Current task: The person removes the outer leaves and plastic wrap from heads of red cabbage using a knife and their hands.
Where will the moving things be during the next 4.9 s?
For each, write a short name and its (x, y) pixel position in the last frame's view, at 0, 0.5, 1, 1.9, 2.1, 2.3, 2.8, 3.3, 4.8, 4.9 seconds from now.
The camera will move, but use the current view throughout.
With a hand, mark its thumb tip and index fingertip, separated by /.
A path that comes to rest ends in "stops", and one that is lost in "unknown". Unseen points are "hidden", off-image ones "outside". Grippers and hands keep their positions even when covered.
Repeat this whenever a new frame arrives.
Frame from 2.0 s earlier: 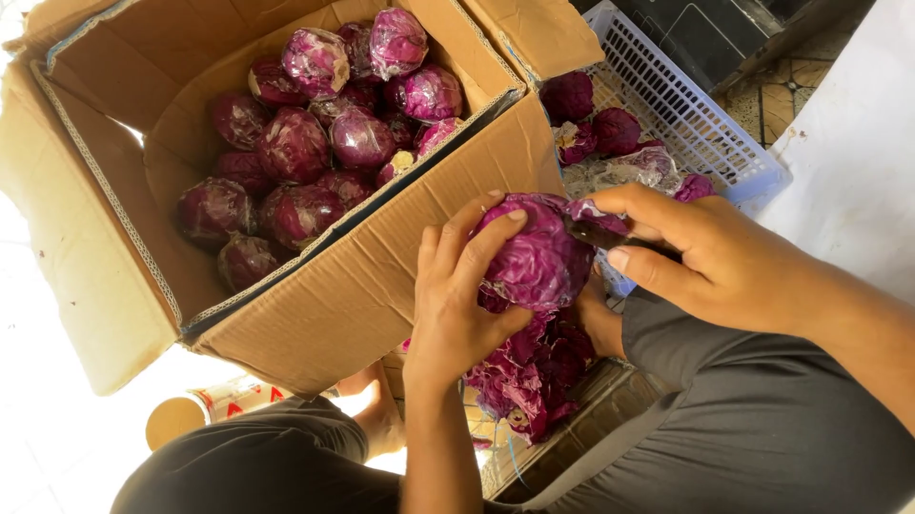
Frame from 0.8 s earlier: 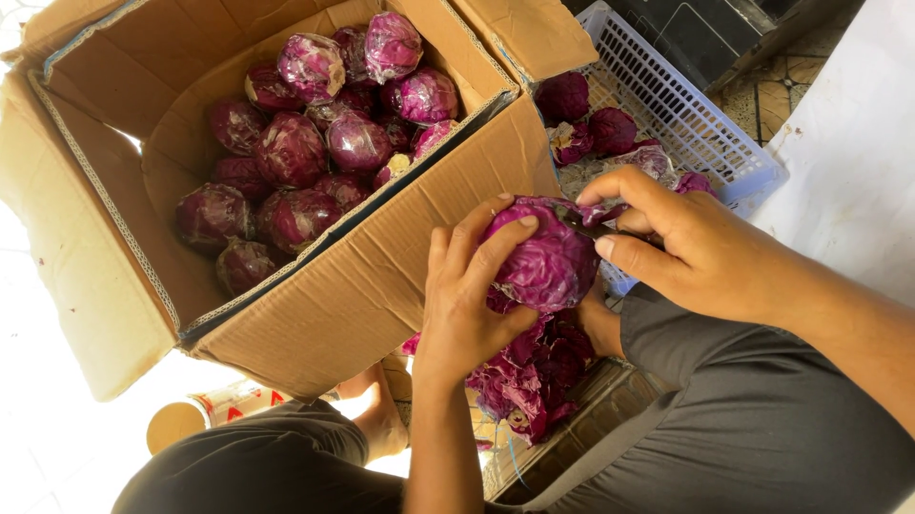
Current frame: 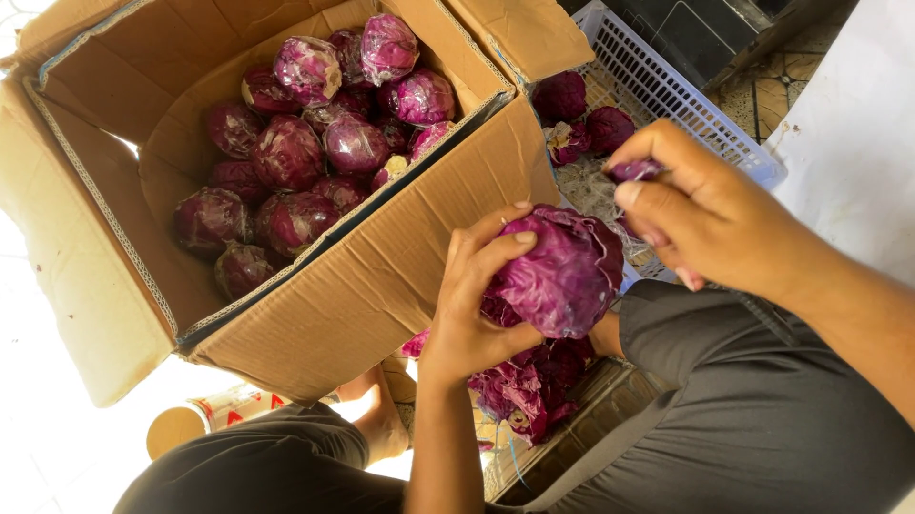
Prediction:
trimmed red cabbage: (559, 271) (483, 240) (463, 216) (501, 237) (513, 241) (533, 245) (560, 255) (521, 235) (519, 244) (521, 244)
black-handled knife: (643, 200) (629, 251) (589, 207) (594, 261) (598, 257) (605, 257) (624, 239) (602, 248) (604, 282) (605, 281)
left hand: (571, 323)/(531, 239) (515, 311)/(440, 205) (487, 279)/(422, 204) (508, 297)/(469, 200) (520, 295)/(490, 202) (534, 297)/(513, 206) (575, 313)/(534, 213) (554, 294)/(482, 200) (546, 300)/(484, 198) (546, 301)/(487, 199)
right hand: (626, 195)/(615, 185) (588, 238)/(589, 236) (600, 218)/(559, 176) (585, 286)/(550, 214) (588, 283)/(556, 220) (596, 283)/(574, 232) (610, 259)/(611, 223) (617, 269)/(591, 229) (614, 300)/(555, 246) (616, 297)/(557, 246)

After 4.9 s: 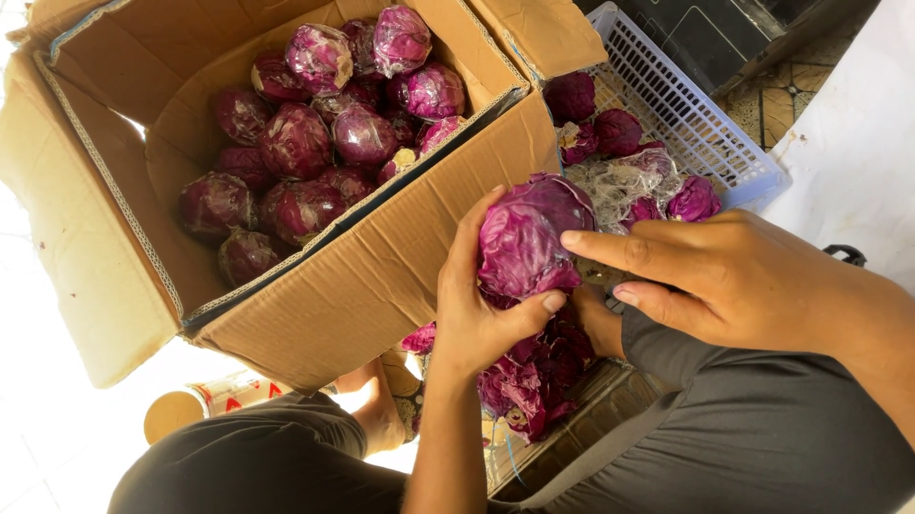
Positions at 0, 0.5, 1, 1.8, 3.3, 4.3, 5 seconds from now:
black-handled knife: (618, 277) (622, 275) (623, 272) (646, 267) (644, 265) (619, 258) (631, 263)
left hand: (560, 294)/(502, 192) (561, 294)/(509, 194) (563, 293)/(513, 194) (571, 291)/(521, 194) (571, 291)/(523, 200) (576, 289)/(527, 201) (571, 284)/(510, 195)
right hand: (627, 294)/(571, 240) (630, 293)/(573, 241) (634, 287)/(577, 237) (639, 289)/(574, 223) (639, 285)/(574, 235) (625, 275)/(569, 225) (619, 284)/(569, 203)

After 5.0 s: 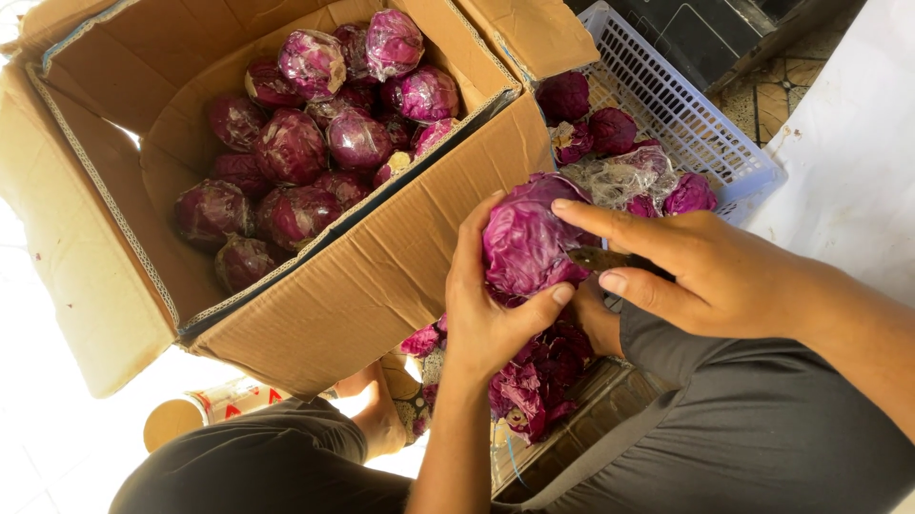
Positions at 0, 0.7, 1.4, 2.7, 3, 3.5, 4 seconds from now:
trimmed red cabbage: (539, 237) (535, 230) (545, 231) (528, 222) (531, 224) (562, 234) (563, 231)
black-handled knife: (626, 263) (619, 265) (623, 251) (643, 285) (645, 287) (679, 208) (672, 213)
left hand: (566, 285)/(503, 198) (576, 279)/(491, 206) (592, 278)/(499, 209) (545, 277)/(491, 195) (556, 281)/(488, 192) (589, 291)/(508, 208) (584, 289)/(430, 229)
right hand: (614, 284)/(562, 204) (599, 284)/(559, 204) (606, 276)/(574, 216) (642, 305)/(578, 209) (638, 307)/(568, 241) (610, 261)/(613, 197) (602, 300)/(597, 167)

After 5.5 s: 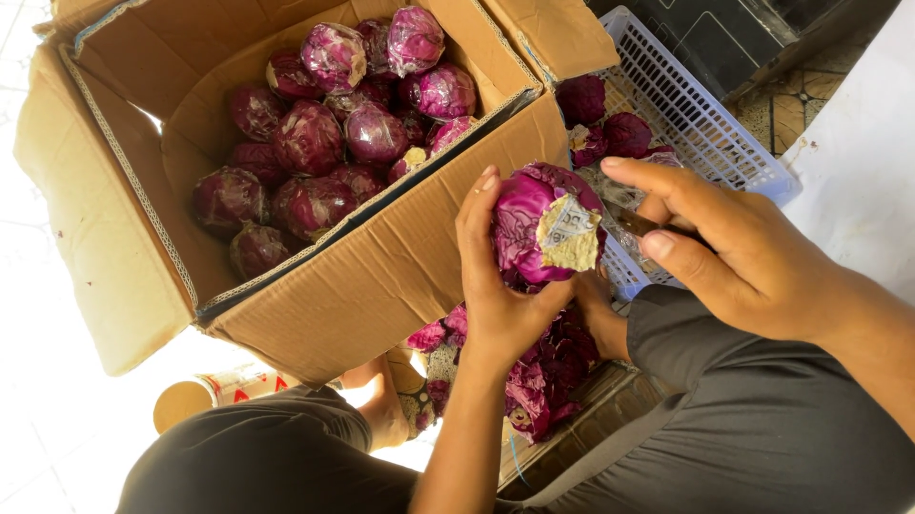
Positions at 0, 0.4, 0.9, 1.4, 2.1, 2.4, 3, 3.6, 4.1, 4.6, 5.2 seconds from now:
trimmed red cabbage: (548, 224) (543, 222) (599, 229) (594, 209) (588, 186) (586, 177) stops
black-handled knife: (646, 228) (660, 229) (831, 120) (814, 148) (806, 134) (859, 185) (658, 250) (615, 248) stops
red cabbage with pale stem: (333, 57) (333, 57) (333, 57) (333, 57) (333, 57) (333, 57) (333, 57) (333, 57) (333, 57) (314, 62) (272, 22)
clear plastic wrap: (333, 57) (333, 57) (333, 57) (333, 57) (333, 57) (333, 57) (333, 57) (333, 57) (333, 57) (314, 62) (272, 22)
left hand: (568, 257)/(498, 184) (586, 266)/(487, 179) (616, 237)/(583, 206) (633, 144)/(645, 178) (624, 193)/(630, 198) (612, 196)/(621, 191) (534, 235)/(529, 170) (301, 126)/(301, 135) (313, 130)/(299, 134) (305, 132)/(301, 138) (219, 65)/(236, 79)
right hand: (652, 239)/(611, 165) (662, 243)/(630, 179) (823, 139)/(811, 84) (891, 122)/(868, 51) (835, 126)/(812, 52) (748, 83)/(766, 102) (652, 203)/(654, 204) (577, 52)/(584, 62) (367, 71)/(348, 27) (315, 104)/(289, 40) (282, 58)/outside

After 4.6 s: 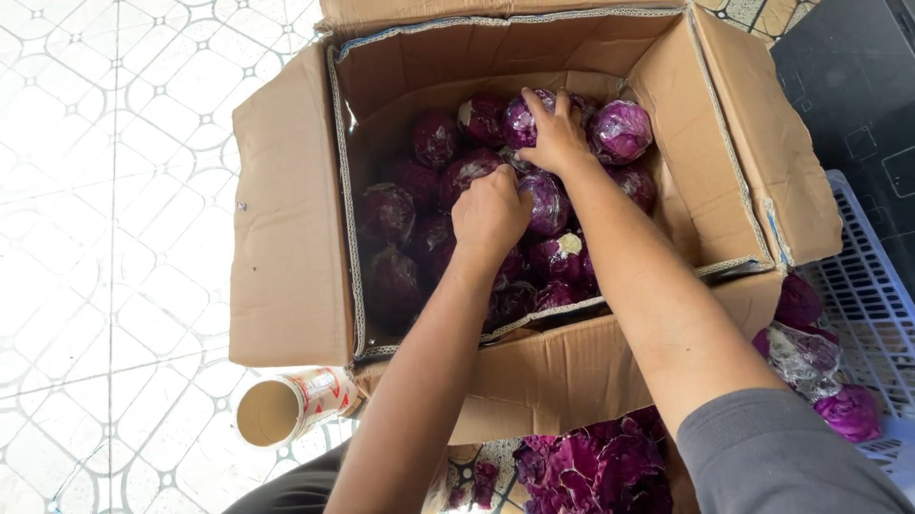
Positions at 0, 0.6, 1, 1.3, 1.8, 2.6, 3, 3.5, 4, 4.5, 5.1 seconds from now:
red cabbage with pale stem: (535, 119) (569, 102) (748, 329) (802, 436) (853, 431) (862, 439) (861, 445) (844, 499) (913, 472) outside (850, 410)
clear plastic wrap: (535, 119) (569, 102) (748, 329) (802, 436) (853, 431) (859, 447) (857, 452) (843, 505) (893, 489) outside (830, 462)
left hand: (519, 194)/(509, 196) (510, 130)/(495, 132) (758, 427)/(719, 272) outside/(793, 392) outside/(816, 513) (793, 508)/(786, 509) (782, 512)/outside outside/(762, 504) outside (784, 483)/(766, 489) (783, 490)/(750, 430)
right hand: (518, 157)/(524, 92) (571, 144)/(608, 73) (747, 426)/(865, 310) outside/(891, 348) outside/(900, 356) outside outside outside outside outside outside/(834, 352)

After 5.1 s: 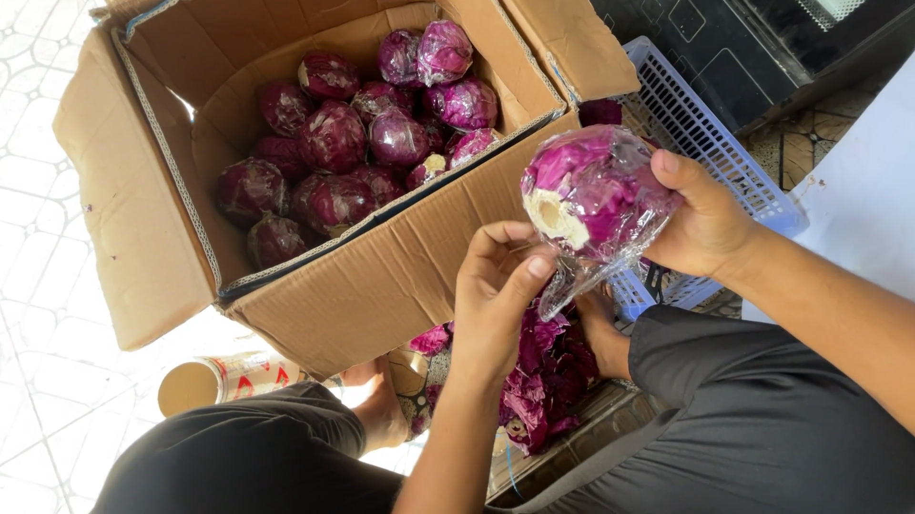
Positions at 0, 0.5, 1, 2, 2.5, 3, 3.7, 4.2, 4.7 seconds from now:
red cabbage with pale stem: (598, 191) (584, 198) (603, 182) (582, 220) (604, 226) (603, 254) (569, 243) (674, 174) (808, 125)
clear plastic wrap: (593, 236) (582, 223) (581, 235) (567, 243) (561, 238) (535, 267) (517, 277) (509, 220) (528, 200)
left hand: (545, 260)/(529, 233) (570, 273)/(533, 258) (538, 264)/(533, 270) (547, 275)/(537, 284) (457, 250)/(467, 239) (480, 257)/(496, 270) (455, 275)/(482, 286) (411, 228)/(432, 240) (377, 218)/(396, 228)
right hand: (654, 160)/(575, 152) (630, 235)/(583, 140) (651, 194)/(583, 137) (583, 258)/(576, 153) (648, 242)/(575, 169) (637, 185)/(573, 211) (571, 285)/(545, 199) (760, 162)/(630, 128) outside/(749, 56)

